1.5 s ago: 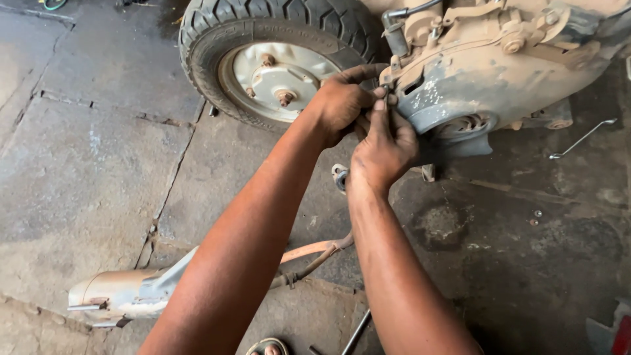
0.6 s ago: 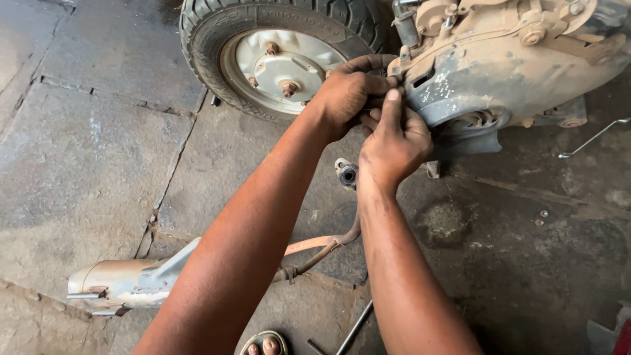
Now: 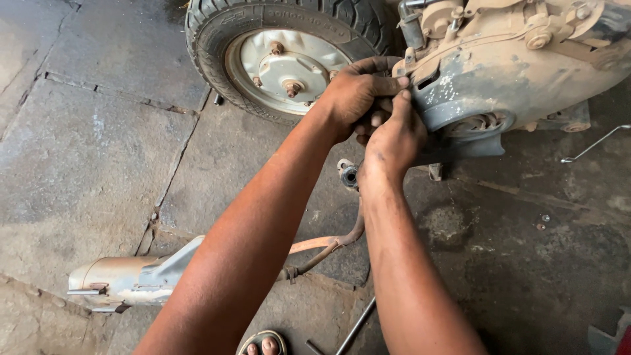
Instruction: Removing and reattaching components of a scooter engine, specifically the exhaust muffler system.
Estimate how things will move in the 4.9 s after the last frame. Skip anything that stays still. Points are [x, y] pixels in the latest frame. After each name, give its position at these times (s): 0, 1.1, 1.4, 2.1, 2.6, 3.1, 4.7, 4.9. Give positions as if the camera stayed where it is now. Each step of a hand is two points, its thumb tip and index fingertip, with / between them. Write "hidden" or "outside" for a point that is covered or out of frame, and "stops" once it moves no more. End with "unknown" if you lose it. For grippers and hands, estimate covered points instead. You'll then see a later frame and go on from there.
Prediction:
left hand: [404, 79]/[405, 69] [406, 72]/[397, 59] [415, 91]/[424, 73] [423, 91]/[411, 94] [544, 44]/outside unknown
right hand: [408, 88]/[382, 100] [414, 100]/[390, 100] [431, 119]/[444, 117] [425, 120]/[440, 105] outside outside outside outside

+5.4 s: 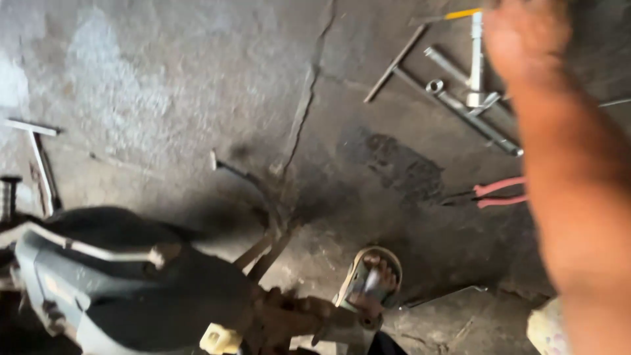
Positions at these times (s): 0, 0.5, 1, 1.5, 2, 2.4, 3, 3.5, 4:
yellow screwdriver with green handle: [478, 12] outside outside outside outside outside outside outside outside
right hand: [501, 11]/[509, 9] outside outside outside outside outside outside outside outside

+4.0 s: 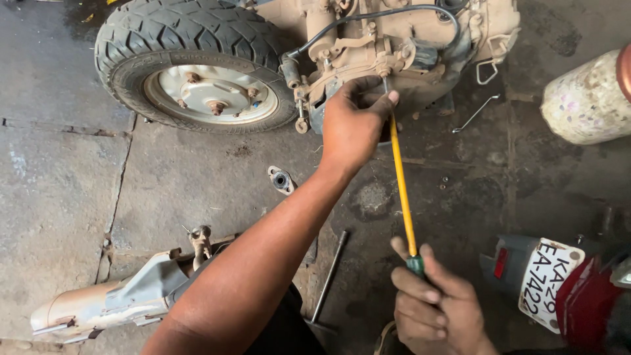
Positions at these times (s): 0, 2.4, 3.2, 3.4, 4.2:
yellow screwdriver with green handle: [404, 197] [386, 207] [393, 208] [386, 202] [391, 206]
left hand: [395, 98]/[383, 84] [406, 78]/[376, 56] [406, 90]/[370, 45] [406, 94]/[367, 49] [408, 95]/[369, 56]
right hand: [425, 248]/[390, 242] [396, 279]/[393, 249] [408, 258]/[408, 276] [406, 258]/[388, 229] [404, 269]/[378, 241]

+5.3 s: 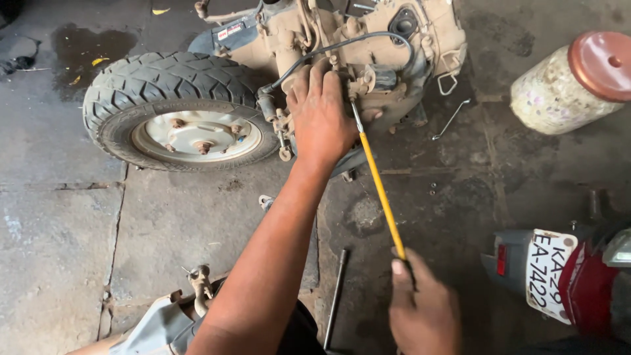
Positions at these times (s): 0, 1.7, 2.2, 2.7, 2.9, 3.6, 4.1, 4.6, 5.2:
yellow screwdriver with green handle: [390, 219] [382, 223] [384, 221] [383, 229] [378, 226] [391, 226] [389, 224] [380, 224] [381, 224]
left hand: [378, 113]/[336, 78] [362, 126]/[372, 131] [363, 126]/[380, 130] [366, 127]/[375, 133] [366, 127]/[367, 132] [364, 124]/[368, 127] [364, 128]/[368, 126] [371, 126]/[369, 132] [368, 123]/[365, 132]
right hand: [393, 268]/[386, 256] [417, 295]/[370, 274] [421, 256]/[382, 239] [380, 213]/[360, 219] [366, 221]/[366, 221] [380, 208]/[369, 213] [381, 207]/[365, 211] [378, 206]/[364, 213] [376, 203]/[370, 206]

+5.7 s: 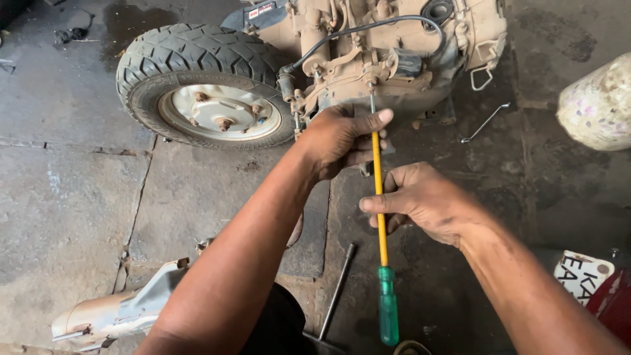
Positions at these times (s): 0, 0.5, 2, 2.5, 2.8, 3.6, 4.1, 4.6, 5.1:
yellow screwdriver with green handle: [381, 220] [381, 222] [449, 206] [446, 206] [447, 214] [445, 214] [442, 209] [450, 213] [453, 215]
left hand: [383, 112]/[384, 116] [382, 110]/[383, 117] [432, 114]/[432, 99] [426, 112]/[430, 99] [423, 112]/[427, 100] [421, 69]/[399, 52] [427, 74]/[407, 52] [438, 122]/[445, 131] [441, 110]/[443, 109]
right hand: [369, 203]/[372, 205] [373, 198]/[372, 198] [440, 188]/[429, 193] [431, 188]/[423, 196] [472, 244]/[427, 245] [468, 271]/[449, 239] [444, 248]/[438, 256] [447, 192]/[433, 201] [447, 195]/[430, 197]

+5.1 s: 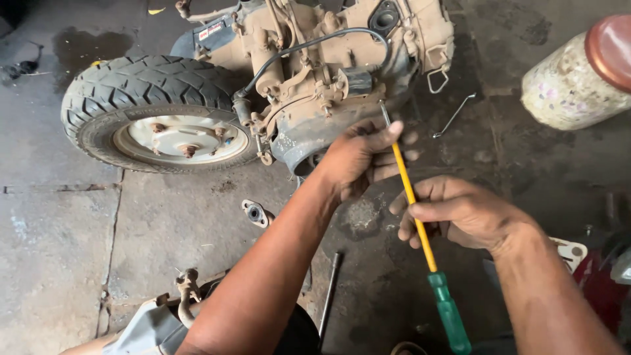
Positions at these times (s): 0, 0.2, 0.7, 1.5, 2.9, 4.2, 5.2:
yellow screwdriver with green handle: [420, 229] [418, 226] [414, 231] [414, 239] [418, 230] [415, 237] [409, 203]
black ignition coil with cable: [357, 82] [357, 82] [357, 82] [357, 89] [360, 84] [360, 92] [28, 70]
left hand: [397, 124]/[400, 121] [391, 124]/[399, 128] [389, 118]/[403, 114] [363, 109]/[348, 69] [364, 105]/[346, 68] [360, 111]/[342, 72] [56, 89]/[5, 61]
right hand: [412, 210]/[397, 211] [401, 211]/[397, 209] [409, 204]/[386, 210] [405, 209]/[386, 206] [408, 195]/[398, 204] [395, 200]/[397, 197] [372, 185]/[376, 196]

